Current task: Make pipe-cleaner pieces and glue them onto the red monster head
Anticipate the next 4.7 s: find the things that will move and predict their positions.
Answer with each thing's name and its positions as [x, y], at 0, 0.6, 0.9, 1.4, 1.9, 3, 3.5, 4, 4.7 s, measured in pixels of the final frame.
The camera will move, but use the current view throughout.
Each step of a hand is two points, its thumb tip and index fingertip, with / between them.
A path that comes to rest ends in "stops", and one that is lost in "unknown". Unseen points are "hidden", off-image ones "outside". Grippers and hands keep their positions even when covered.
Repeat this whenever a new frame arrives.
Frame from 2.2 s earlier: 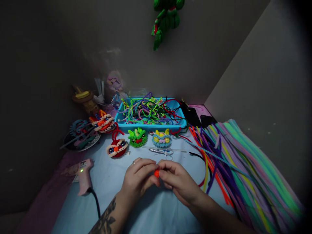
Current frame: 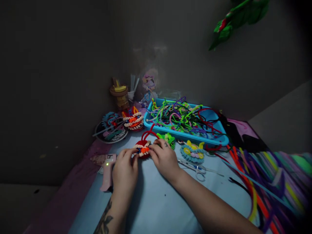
small orange pipe-cleaner piece: [145, 150] [144, 151] [144, 150] [144, 151] [145, 150] [142, 154] [149, 136] [139, 158] [140, 159]
red monster head: [143, 150] [143, 150] [142, 150] [143, 149] [143, 149] [141, 151] [152, 133] [140, 155] [140, 158]
left hand: [136, 155]/[138, 152] [136, 155]/[136, 156] [135, 156]/[136, 156] [136, 155]/[139, 152] [138, 158]/[144, 152] [115, 156]/[118, 150] [110, 169]/[99, 166] [113, 178]/[100, 171] [107, 183]/[100, 187]
right hand: [151, 150]/[148, 147] [151, 150]/[147, 149] [148, 155]/[141, 152] [153, 152]/[147, 148] [151, 154]/[145, 149] [137, 140]/[137, 140] [139, 115]/[142, 113] [134, 140]/[136, 136] [141, 207]/[132, 204]

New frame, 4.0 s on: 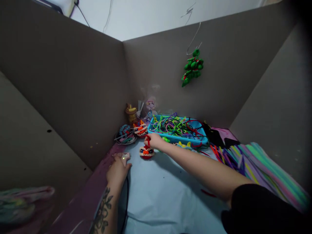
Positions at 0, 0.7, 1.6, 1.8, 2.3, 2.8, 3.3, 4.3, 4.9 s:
pink hot glue gun: [124, 157] [124, 155] [125, 162] [136, 158] [146, 160] [146, 160] [148, 158] [144, 160] [127, 159]
translucent glue stick: [124, 136] [124, 136] [124, 136] [124, 136] [124, 136] [115, 138] [96, 142] [138, 189] [94, 211]
left hand: [129, 164]/[121, 160] [126, 164]/[122, 167] [124, 175]/[120, 175] [124, 175]/[125, 169] [118, 149]/[118, 148] [114, 136]/[113, 141] [128, 145]/[125, 144] [136, 168]/[136, 168] [118, 171]/[119, 174]
right hand: [143, 139]/[143, 137] [147, 174]/[142, 172] [121, 175]/[120, 165] [130, 167]/[129, 167] [146, 168]/[139, 169] [146, 175]/[144, 169] [146, 163]/[147, 167] [147, 173]/[147, 160] [132, 169]/[133, 156]

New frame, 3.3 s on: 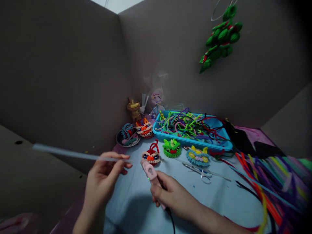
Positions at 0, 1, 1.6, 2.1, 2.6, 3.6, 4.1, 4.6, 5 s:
pink hot glue gun: [151, 174] [146, 174] [123, 174] [121, 163] [123, 160] stops
translucent glue stick: [82, 155] [137, 223] outside [89, 186] [102, 175] [90, 172] [102, 168] [99, 166] [98, 166]
left hand: [123, 161]/[120, 158] [133, 192]/[134, 193] [111, 193]/[114, 194] [110, 177]/[115, 183] [112, 173]/[117, 181] [115, 171]/[114, 181] [114, 169]/[117, 174] [111, 169]/[116, 179] [111, 169]/[117, 178]
right hand: [148, 186]/[149, 186] [150, 194]/[150, 174] [130, 189]/[131, 171] [126, 173]/[129, 160] [127, 170]/[131, 157] [125, 171]/[129, 167] [127, 169]/[130, 167] stops

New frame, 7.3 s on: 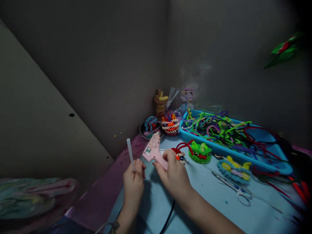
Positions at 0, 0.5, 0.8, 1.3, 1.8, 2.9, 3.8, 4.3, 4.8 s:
pink hot glue gun: [154, 150] [158, 145] [159, 143] [174, 137] [178, 136] [163, 143] [159, 145] stops
translucent glue stick: [131, 155] [119, 162] [102, 166] [124, 143] [132, 135] [100, 154] [157, 178] [134, 156] [137, 155]
left hand: [140, 159]/[144, 171] [132, 165]/[136, 177] [108, 174]/[107, 177] [127, 154]/[126, 153] [133, 144]/[133, 145] [132, 158]/[133, 156] [153, 156]/[152, 152] [148, 152]/[150, 157] [147, 153]/[149, 153]
right hand: [157, 161]/[162, 158] [161, 158]/[167, 154] [162, 154]/[169, 148] [180, 145]/[173, 149] [183, 144]/[177, 148] [167, 149]/[163, 146] [164, 159]/[166, 145] [164, 161]/[165, 145] [162, 154]/[159, 151]

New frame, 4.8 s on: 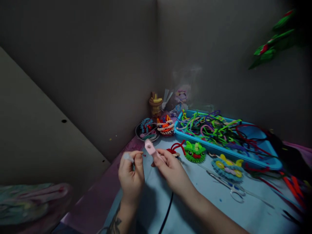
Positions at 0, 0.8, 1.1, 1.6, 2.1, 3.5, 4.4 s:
pink hot glue gun: [151, 150] [219, 164] [219, 165] [203, 164] [204, 173] [188, 168] [191, 168]
translucent glue stick: [129, 158] [168, 168] [163, 173] [171, 161] [176, 160] [165, 156] [163, 158]
metal scissors: [228, 186] [228, 186] [228, 186] [228, 186] [228, 186] [241, 194] [232, 190]
left hand: [139, 156]/[142, 155] [207, 184]/[199, 181] [212, 188]/[199, 181] [205, 176]/[211, 179] [203, 183]/[213, 191] [190, 173]/[190, 174] [192, 174]/[195, 177]
right hand: [154, 156]/[152, 153] [236, 176]/[209, 174] [243, 180]/[208, 167] [208, 180]/[212, 185] [214, 194]/[212, 192] [245, 206]/[252, 214] [259, 204]/[272, 210]

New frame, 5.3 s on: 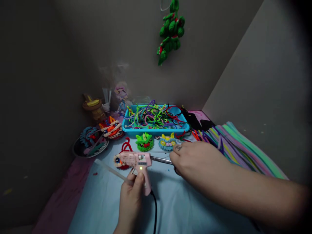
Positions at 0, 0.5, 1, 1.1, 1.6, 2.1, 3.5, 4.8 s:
pink hot glue gun: [138, 164] [137, 165] [129, 169] [129, 169] [130, 168] [133, 165] [128, 170] [121, 175]
translucent glue stick: [114, 172] [108, 172] [98, 176] [96, 178] [96, 186] [107, 180] [95, 181] [89, 184]
metal scissors: [165, 161] [168, 163] [162, 174] [161, 172] [162, 168] [155, 162] [155, 174] [163, 166]
left hand: [142, 172]/[145, 171] [137, 170]/[141, 172] [130, 174]/[135, 172] [131, 175]/[135, 174] [134, 174]/[138, 169] [137, 174]/[139, 168] [129, 175]/[133, 166] [123, 177]/[130, 180]
right hand: [178, 158]/[179, 163] [187, 161]/[190, 169] [178, 177]/[183, 177] [176, 177]/[182, 176] [179, 172]/[182, 172] [180, 169]/[176, 173] [177, 182]/[175, 182] [171, 166]/[173, 171]

